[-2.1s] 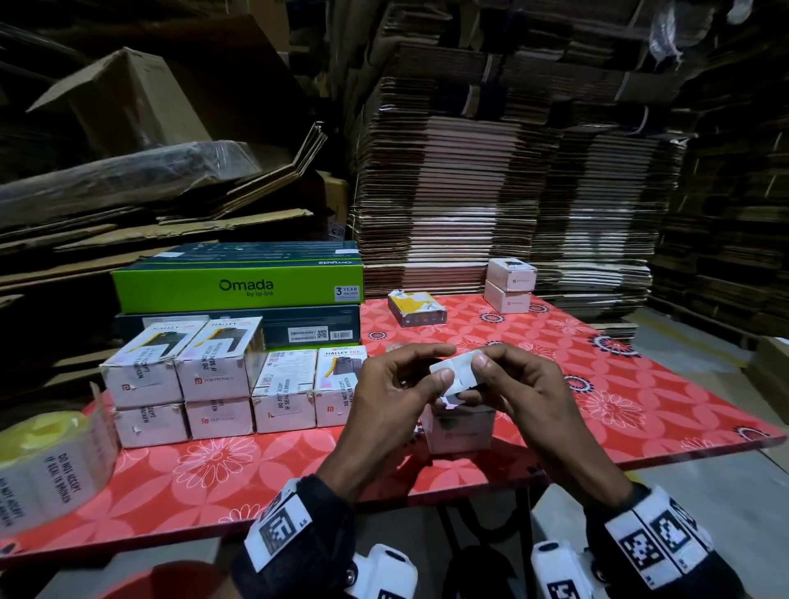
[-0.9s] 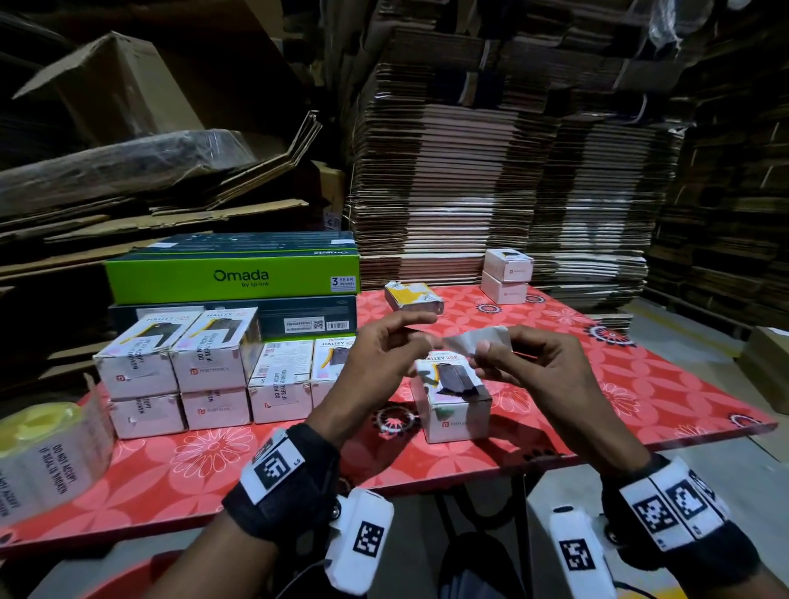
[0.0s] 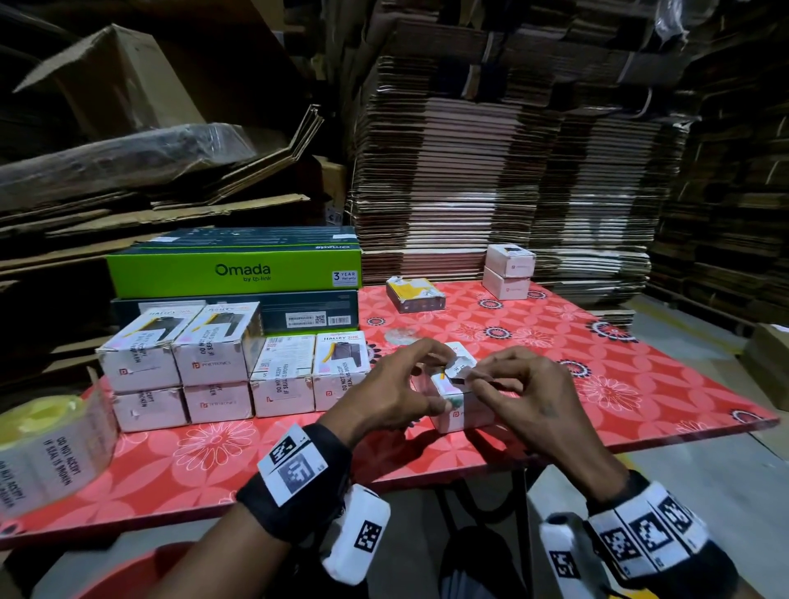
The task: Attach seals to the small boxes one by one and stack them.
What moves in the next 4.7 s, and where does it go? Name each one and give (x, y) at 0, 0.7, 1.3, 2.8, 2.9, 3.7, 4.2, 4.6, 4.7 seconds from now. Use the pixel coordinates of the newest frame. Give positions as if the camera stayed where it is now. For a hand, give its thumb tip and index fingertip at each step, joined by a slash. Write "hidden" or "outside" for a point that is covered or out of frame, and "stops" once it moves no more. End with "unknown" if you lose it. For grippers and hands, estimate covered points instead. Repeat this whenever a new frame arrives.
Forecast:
printed seal sticker: (460, 369) (461, 381) (461, 389) stops
left hand: (454, 403)/(451, 358) (455, 411)/(467, 374) (446, 407)/(464, 371) (437, 408)/(461, 370) (432, 410)/(460, 372) (431, 408)/(459, 370) (430, 407)/(459, 368) (437, 413)/(461, 369) (436, 412)/(460, 370)
right hand: (472, 383)/(465, 378) (473, 391)/(464, 386) (477, 406)/(465, 394) (463, 398)/(463, 383) (465, 397)/(467, 385) (474, 409)/(470, 386) (449, 416)/(472, 388) (480, 412)/(478, 388) (480, 410)/(476, 388)

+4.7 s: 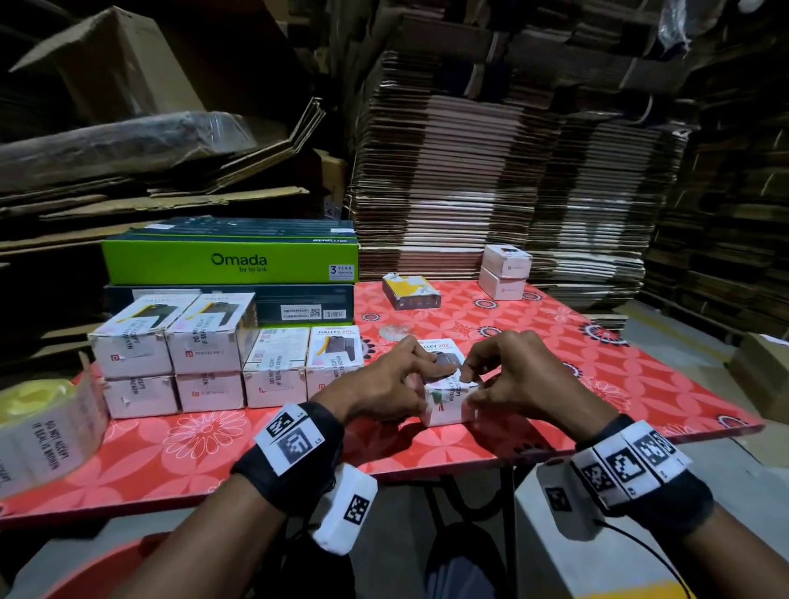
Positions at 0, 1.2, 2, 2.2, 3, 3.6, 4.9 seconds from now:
left hand: (427, 408)/(453, 367) (425, 406)/(453, 366) (426, 412)/(451, 367) (427, 416)/(441, 352) (428, 413)/(426, 325) (444, 398)/(434, 331) (434, 360)/(437, 351)
right hand: (472, 407)/(469, 385) (446, 395)/(466, 388) (471, 401)/(474, 391) (472, 393)/(468, 385) (457, 362)/(438, 367) (448, 354)/(434, 359) (455, 359)/(448, 361)

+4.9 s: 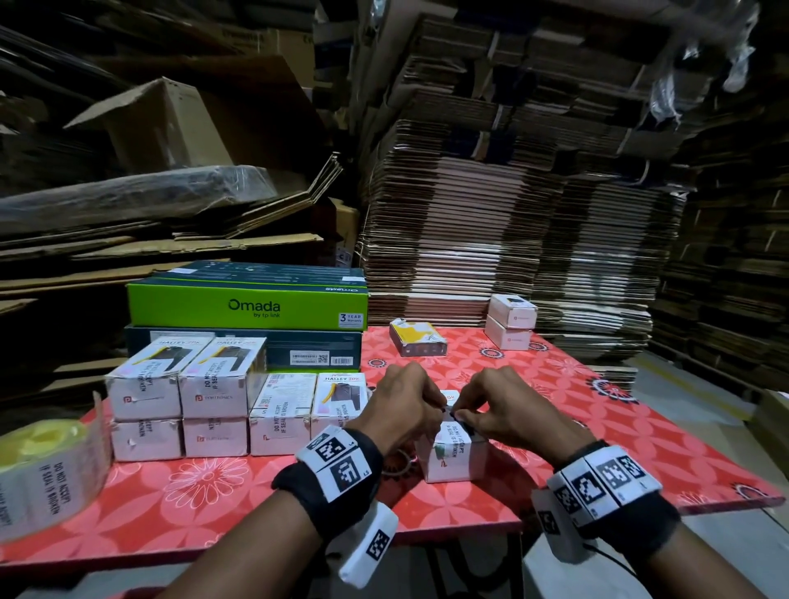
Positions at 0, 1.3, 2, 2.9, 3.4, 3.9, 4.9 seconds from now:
small white product box: (452, 441) (451, 436) (451, 437) (396, 377) (316, 370) (295, 377) (293, 377)
printed seal sticker: (452, 433) (453, 437) (454, 436) (397, 378) (311, 369) (288, 375) (280, 374)
left hand: (439, 412)/(442, 403) (454, 461)/(438, 429) (439, 467)/(444, 402) (391, 396)/(381, 350) (301, 384)/(297, 343) (271, 387)/(270, 333) (301, 376)/(311, 327)
right hand: (460, 413)/(453, 414) (457, 458)/(461, 417) (468, 457)/(457, 412) (405, 393)/(405, 356) (316, 379)/(326, 348) (294, 380)/(309, 353) (324, 352)/(336, 349)

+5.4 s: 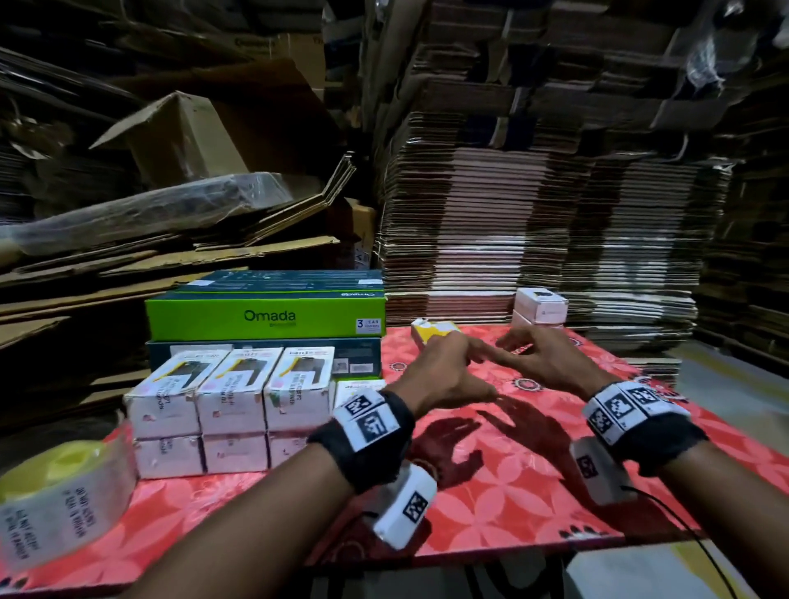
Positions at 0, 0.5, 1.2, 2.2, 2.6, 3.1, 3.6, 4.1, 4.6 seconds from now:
small white product box: (540, 306) (540, 306) (544, 302) (532, 296) (519, 305) (504, 362) (486, 445) (483, 452) (482, 454)
printed seal sticker: hidden hidden hidden (533, 297) (520, 303) (504, 354) (485, 435) (483, 447) (485, 446)
left hand: (495, 394)/(496, 355) (546, 352)/(537, 317) (545, 328)/(531, 290) (539, 308)/(527, 303) (515, 314)/(505, 292) (495, 369)/(487, 343) (480, 456)/(471, 414) (474, 486)/(482, 420) (462, 494)/(466, 429)
right hand: (485, 350)/(496, 350) (556, 334)/(566, 322) (545, 311)/(551, 290) (535, 314)/(539, 297) (523, 320)/(527, 299) (508, 375)/(513, 350) (496, 473)/(494, 427) (484, 501)/(486, 435) (495, 485)/(482, 424)

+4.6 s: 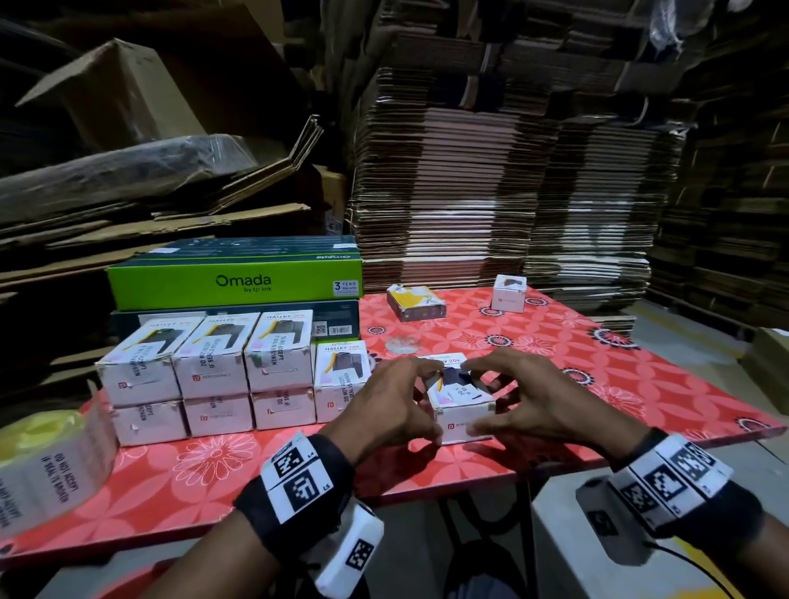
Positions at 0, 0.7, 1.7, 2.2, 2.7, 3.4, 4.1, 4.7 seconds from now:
printed seal sticker: (461, 394) (456, 393) (466, 383) (478, 361) (469, 361) (457, 358) stops
left hand: (441, 437)/(444, 380) (442, 438)/(440, 364) (442, 437)/(440, 364) (443, 438)/(440, 362) (461, 382)/(451, 338) (455, 352)/(457, 356) (450, 342)/(452, 344) (448, 354)/(452, 352)
right hand: (471, 427)/(458, 374) (463, 385)/(460, 378) (468, 375)/(468, 382) (482, 353)/(480, 362) (477, 351)/(470, 359) (471, 346)/(465, 349) (463, 347)/(459, 347) (465, 346)/(463, 353)

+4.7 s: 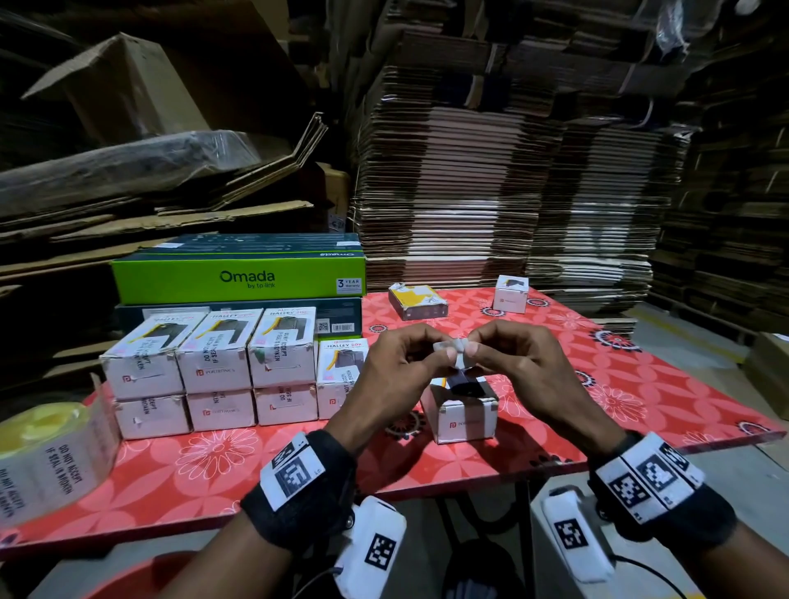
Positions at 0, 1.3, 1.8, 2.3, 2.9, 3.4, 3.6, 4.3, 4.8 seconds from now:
printed seal sticker: (456, 352) (446, 345) (455, 351) (452, 350) (474, 330) (489, 371) (470, 368) (475, 381) (479, 388)
left hand: (451, 353)/(454, 350) (453, 357)/(455, 343) (457, 361)/(464, 346) (446, 358)/(458, 343) (444, 344)/(452, 340) (445, 415)/(452, 365) (454, 414)/(455, 364) (463, 409)/(465, 366) (464, 409)/(476, 374)
right hand: (467, 345)/(466, 352) (467, 352)/(459, 351) (476, 354)/(468, 357) (478, 344)/(469, 355) (493, 343)/(489, 339) (493, 379)/(487, 366) (493, 388)/(489, 377) (493, 399)/(486, 390) (491, 398)/(485, 388)

